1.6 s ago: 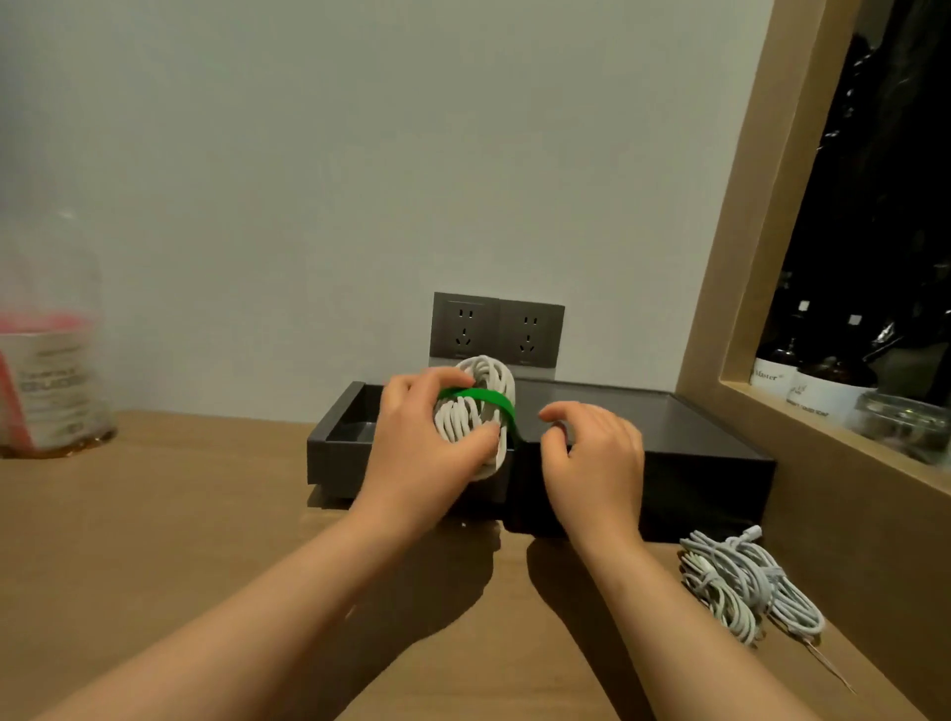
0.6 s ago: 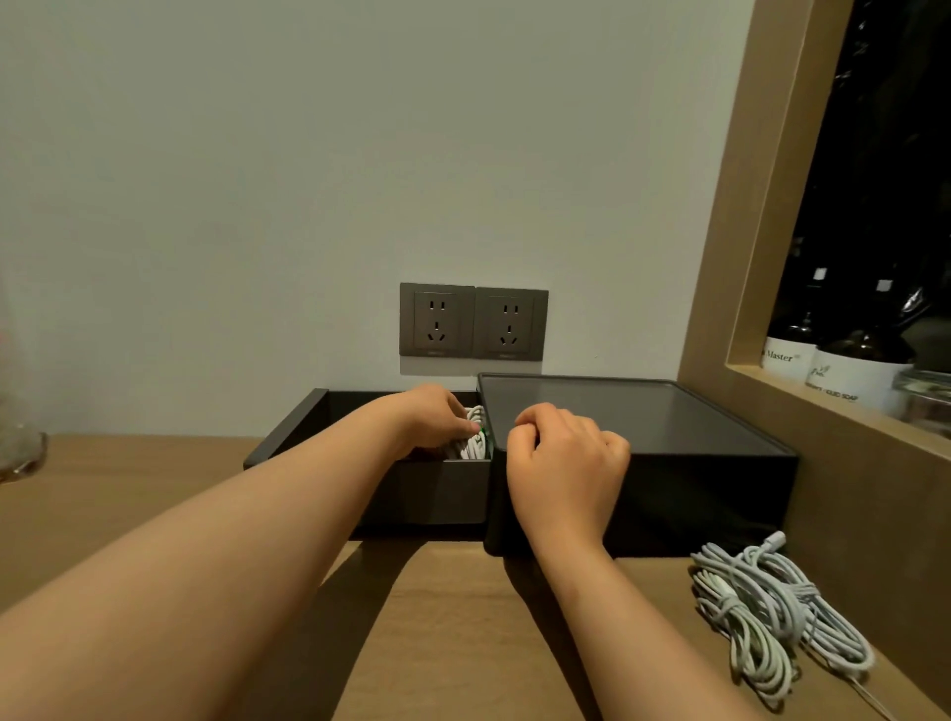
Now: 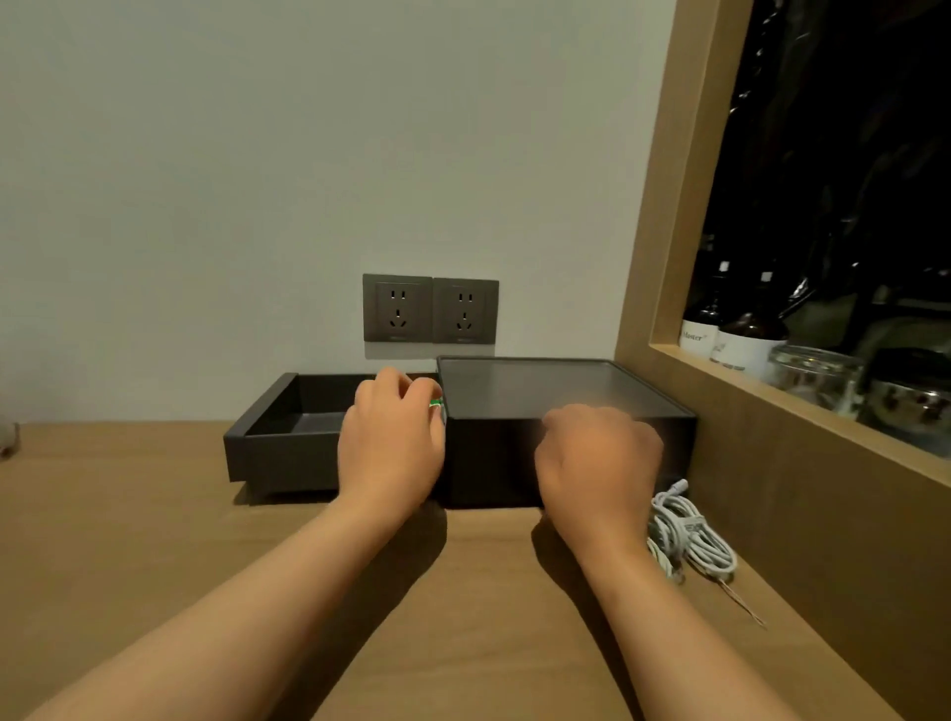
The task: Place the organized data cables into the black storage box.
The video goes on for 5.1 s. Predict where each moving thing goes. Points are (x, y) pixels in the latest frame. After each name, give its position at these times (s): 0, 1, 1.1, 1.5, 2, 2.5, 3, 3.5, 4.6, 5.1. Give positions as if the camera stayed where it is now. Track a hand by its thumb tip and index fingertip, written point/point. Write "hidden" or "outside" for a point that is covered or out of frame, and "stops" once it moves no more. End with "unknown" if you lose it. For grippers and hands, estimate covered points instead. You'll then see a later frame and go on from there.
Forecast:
small white knotted cable bundle: (660, 553) (403, 562) (361, 547) (321, 534) (311, 523) (316, 452) (338, 394) (356, 422) (343, 425) (343, 425)
thin white cable bundle: (706, 546) (509, 554) (489, 555) (403, 559) (399, 544) (393, 471) (355, 398) (375, 421) stops
white cable coil with dark strap: (670, 523) (418, 512) (396, 503) (357, 545) (357, 545) (357, 545) (357, 545) (357, 545) (366, 533) (333, 471)
left hand: (437, 397)/(434, 375) (310, 503)/(334, 497) (289, 501)/(312, 500) (333, 557)/(344, 521) (307, 544)/(322, 491) (325, 486)/(316, 430) (347, 399)/(335, 371) (340, 415)/(353, 416) (395, 542)/(398, 508) (352, 483)/(352, 452)
right hand: (555, 432)/(545, 424) (395, 506)/(424, 490) (380, 483)/(403, 483) (380, 543)/(382, 518) (364, 554)/(371, 505) (365, 480)/(389, 456) (348, 395)/(358, 383) (389, 418)/(380, 409) (433, 461)/(430, 438) (423, 460)/(422, 445)

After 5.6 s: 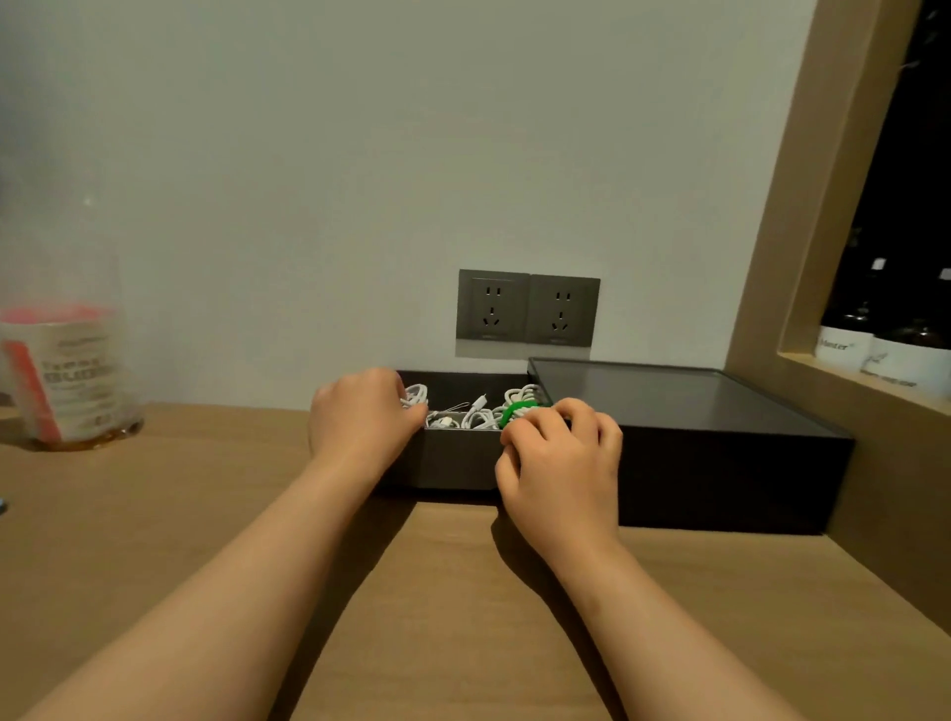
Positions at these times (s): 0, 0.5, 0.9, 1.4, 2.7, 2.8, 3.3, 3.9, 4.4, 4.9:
white cable coil with dark strap: (410, 398) (412, 406) (414, 413) (416, 420) stops
black storage box drawer: (444, 431) (444, 431) (444, 431) (444, 431) (444, 431) (444, 431) (444, 431) (448, 428) (491, 427) (516, 430)
left hand: (420, 391)/(403, 388) (409, 392)/(404, 411) (408, 390)/(398, 405) (352, 408)/(387, 397) (354, 405)/(387, 396) (355, 406)/(388, 396) (354, 413)/(387, 400) (368, 405)/(388, 384) (442, 408)/(426, 383) (491, 424)/(476, 392)
right hand: (509, 453)/(508, 446) (497, 451)/(501, 449) (500, 459)/(502, 455) (543, 447)/(550, 419) (501, 400)/(516, 384) (499, 403)/(516, 387) (504, 411)/(515, 383) (550, 392)/(556, 397) (564, 392)/(551, 412) (614, 424)/(609, 426)

